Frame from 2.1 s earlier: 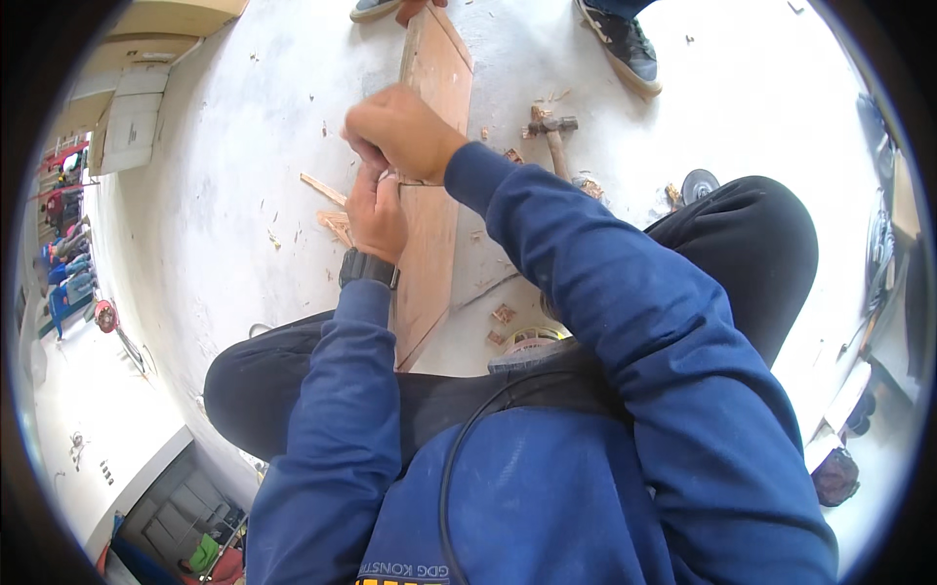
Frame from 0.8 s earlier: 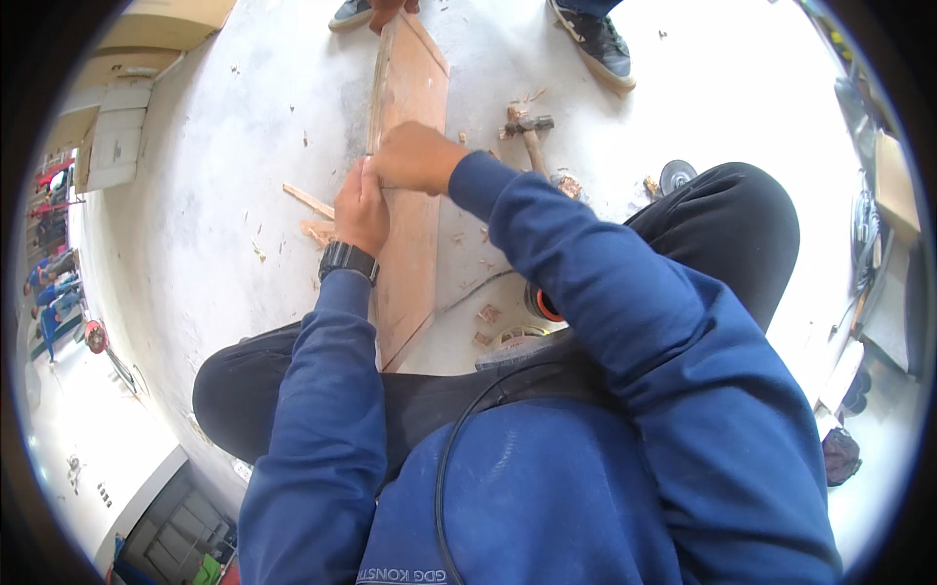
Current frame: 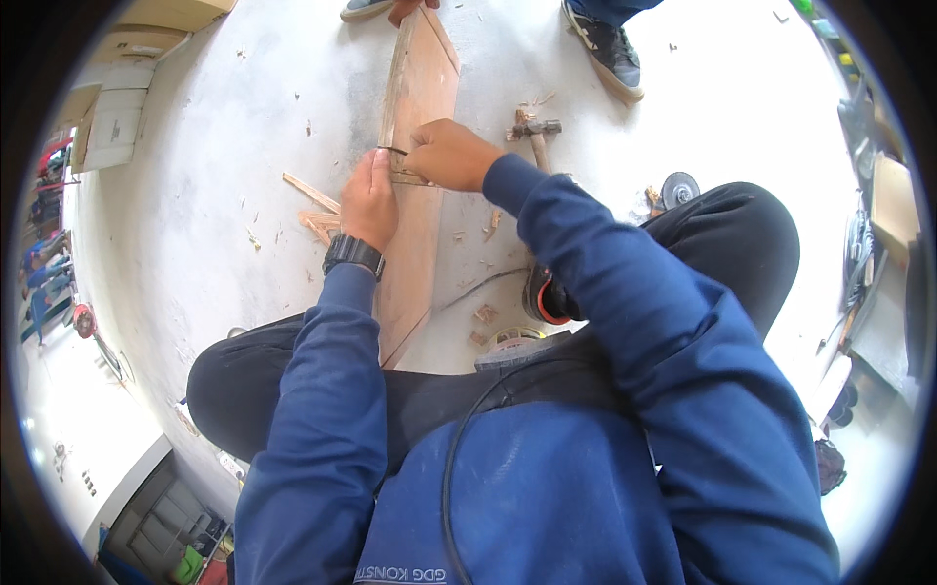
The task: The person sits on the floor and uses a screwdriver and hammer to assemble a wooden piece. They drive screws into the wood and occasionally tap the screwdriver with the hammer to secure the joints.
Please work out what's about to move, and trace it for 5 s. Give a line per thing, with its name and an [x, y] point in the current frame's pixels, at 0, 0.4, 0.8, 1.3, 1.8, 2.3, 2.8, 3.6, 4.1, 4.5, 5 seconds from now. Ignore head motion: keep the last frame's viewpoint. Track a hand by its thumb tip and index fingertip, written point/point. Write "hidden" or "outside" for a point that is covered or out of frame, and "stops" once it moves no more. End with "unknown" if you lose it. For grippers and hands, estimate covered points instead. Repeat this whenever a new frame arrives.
green and black screwdriver: hidden hidden hidden hidden hidden [442, 163] [443, 175] [447, 195] [439, 195] stops
right hand: [400, 162]/[413, 163] [396, 164]/[410, 167] [402, 167]/[423, 170] [417, 176]/[425, 176] [420, 161]/[429, 166] [432, 149]/[436, 161] [415, 154]/[425, 163] [453, 200]/[446, 203] [442, 214]/[433, 212] [442, 227]/[433, 217] [438, 222]/[431, 217]

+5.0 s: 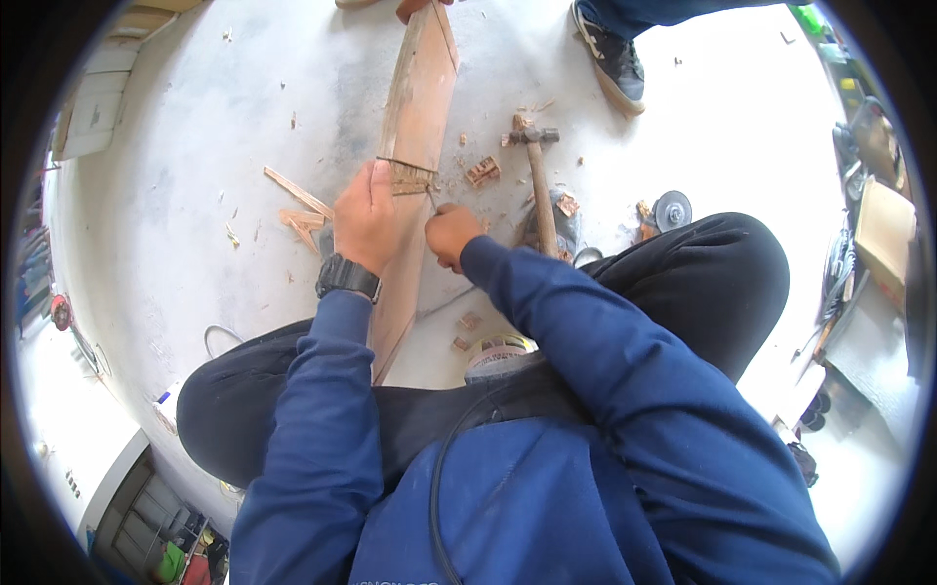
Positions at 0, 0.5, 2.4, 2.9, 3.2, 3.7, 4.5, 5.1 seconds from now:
green and black screwdriver: [436, 212] [437, 207] [443, 211] [428, 214] [432, 206] [443, 194] [446, 223] [458, 213]
right hand: [436, 235]/[428, 229] [438, 251]/[438, 247] [441, 220]/[437, 225] [417, 233]/[418, 224] [425, 245]/[424, 235] [430, 219]/[427, 219] [441, 213]/[438, 217] [434, 206]/[435, 211]

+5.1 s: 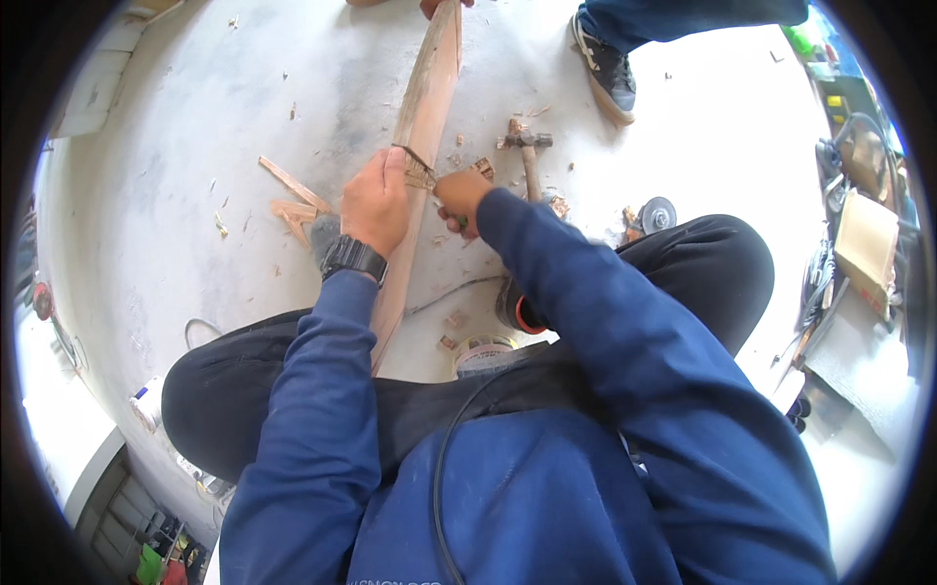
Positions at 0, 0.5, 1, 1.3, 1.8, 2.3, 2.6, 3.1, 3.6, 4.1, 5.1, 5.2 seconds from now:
grooved wooden board: [416, 173] [414, 173] [412, 171] [413, 172] [414, 174] [419, 175] [418, 172] [404, 171] [401, 169] [393, 169] [383, 181] [382, 162]
green and black screwdriver: [452, 209] [457, 208] [450, 205] [451, 204] [450, 192] [444, 206] [442, 202] [437, 195] hidden hidden [461, 208] [465, 199]
left hand: [394, 148]/[398, 154] [394, 144]/[398, 154] [394, 150]/[399, 155] [394, 149]/[399, 154] [391, 149]/[394, 152] [395, 153]/[396, 158] [403, 127]/[406, 137] [379, 150]/[370, 152] [372, 154]/[358, 146] [361, 156]/[353, 151] [346, 160]/[353, 145] [332, 148]/[341, 130]
right hand: [429, 201]/[430, 206] [426, 203]/[430, 206] [426, 187]/[428, 192] [425, 201]/[426, 204] [451, 204]/[450, 206] [430, 202]/[426, 212] [432, 184]/[434, 195] [437, 211]/[437, 222] [422, 210]/[422, 216] [423, 229]/[428, 226] [457, 163]/[460, 175] [460, 152]/[456, 170]

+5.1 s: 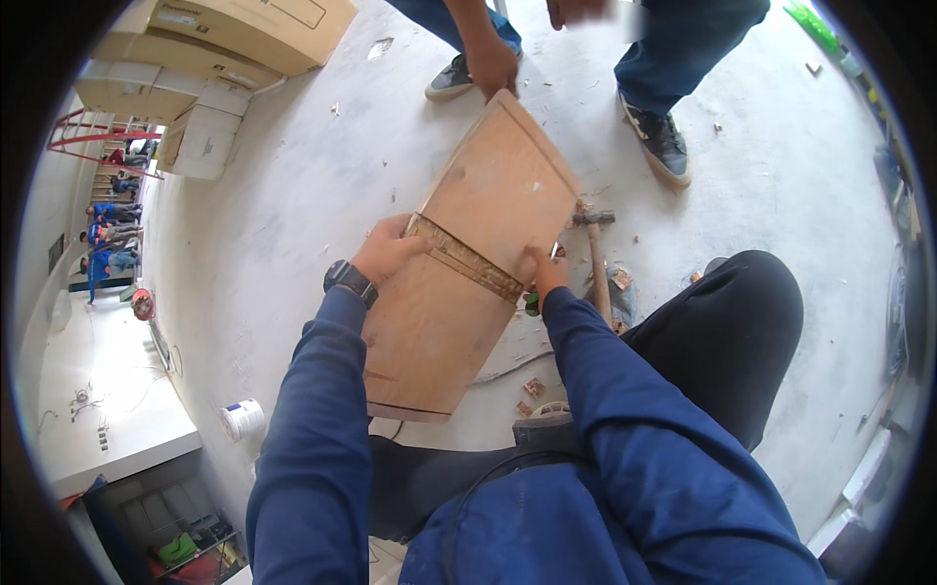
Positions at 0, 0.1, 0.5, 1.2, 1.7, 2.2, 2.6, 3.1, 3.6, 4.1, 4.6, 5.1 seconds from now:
grooved wooden board: [464, 260] [460, 245] [385, 232] [325, 271] [320, 276] [333, 270] [327, 273] [336, 278] [432, 265] [476, 291] [487, 296] [489, 297]
green and black screwdriver: [539, 287] [538, 277] [516, 239] [445, 167] [421, 179] [483, 144] [450, 169] [449, 172] [516, 218] [543, 257] [545, 276] [547, 276]
left hand: [426, 242]/[433, 230] [413, 232]/[421, 217] [315, 230]/[310, 209] [263, 335]/[249, 319] [267, 344]/[254, 325] [274, 345]/[258, 327] [273, 352]/[262, 333] [281, 355]/[271, 334] [379, 285]/[380, 280] [429, 300]/[420, 310] [477, 298]/[468, 299] [470, 298]/[469, 299]
right hand: [531, 244]/[538, 256] [530, 234]/[531, 251] [476, 212]/[488, 218] [405, 200]/[433, 173] [397, 195]/[412, 183] [438, 148]/[452, 150] [411, 191]/[420, 182] [410, 189]/[427, 187] [492, 229]/[503, 227] [516, 268]/[531, 264] [520, 283]/[529, 275] [522, 286]/[531, 279]

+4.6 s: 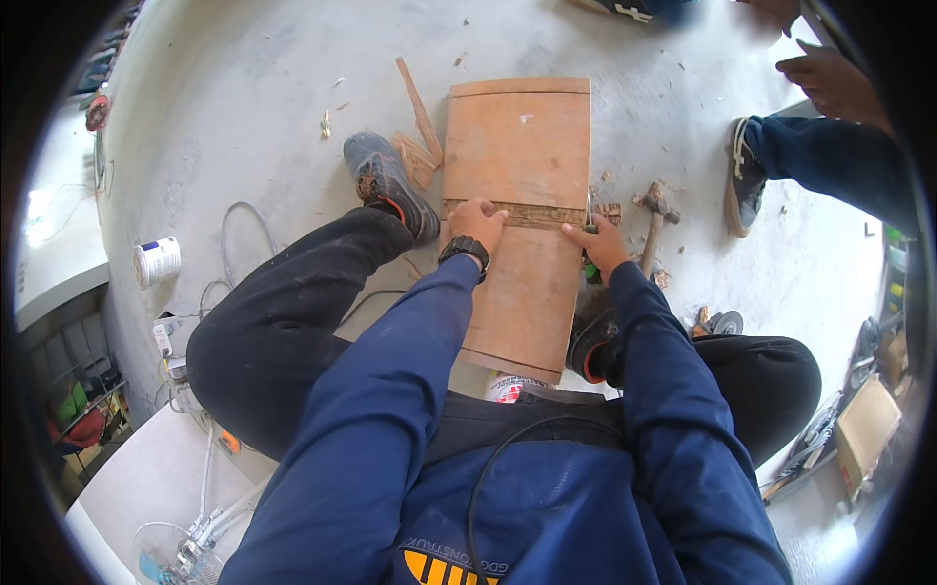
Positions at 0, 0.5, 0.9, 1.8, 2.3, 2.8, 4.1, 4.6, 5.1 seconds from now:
grooved wooden board: [515, 218] [515, 220] [514, 219] [510, 217] [507, 215] [489, 205] [556, 166] [745, 487] [662, 302]
green and black screwdriver: [590, 231] [589, 232] [588, 231] [584, 232] [579, 229] [566, 216] [656, 198] hidden hidden
left hand: [502, 214]/[489, 209] [492, 209]/[487, 209] [494, 209]/[488, 212] [490, 208]/[481, 212] [473, 206]/[461, 212] [463, 50]/[430, 27] [769, 161]/[829, 80] unknown
right hand: [564, 226]/[570, 220] [562, 228]/[568, 224] [562, 227]/[572, 220] [561, 228]/[571, 222] [555, 222]/[568, 218] [536, 212]/[541, 193] [645, 165]/[641, 149] unknown

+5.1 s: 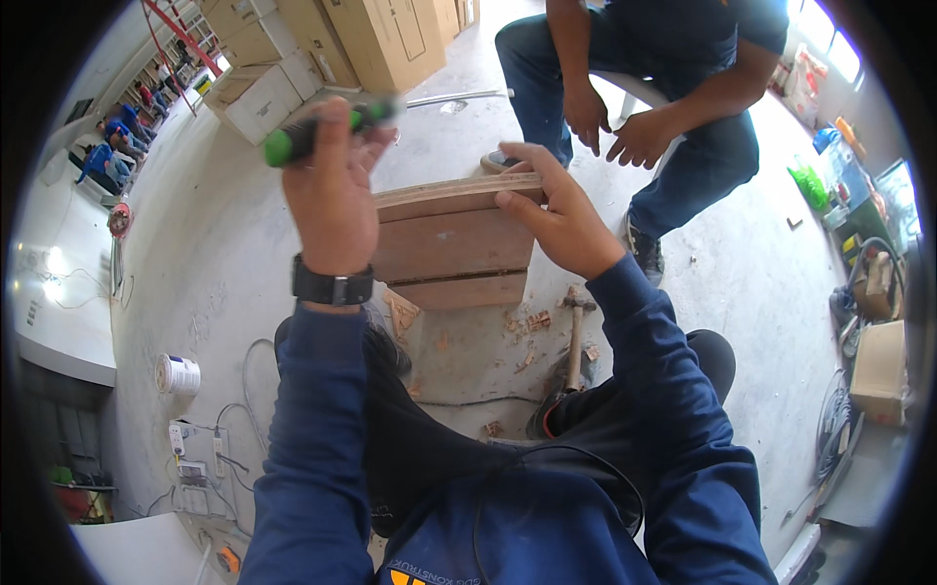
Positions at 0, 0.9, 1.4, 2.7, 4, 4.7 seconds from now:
grooved wooden board: [447, 256] [454, 255] [463, 242] stops
green and black screwdriver: [378, 113] [458, 63] [458, 71] [496, 60] [502, 75] [501, 72]
wooden-handled hammer: [575, 339] [575, 339] [576, 340] [662, 149] hidden hidden
left hand: [329, 105]/[338, 107] [479, 84]/[508, 104] [483, 91]/[513, 94] [514, 94]/[538, 98] [520, 110]/[534, 122] [520, 108]/[533, 121]
right hand: [504, 201]/[504, 153] [539, 154]/[510, 145] [563, 321]/[571, 311] [690, 215]/[679, 203] outside outside

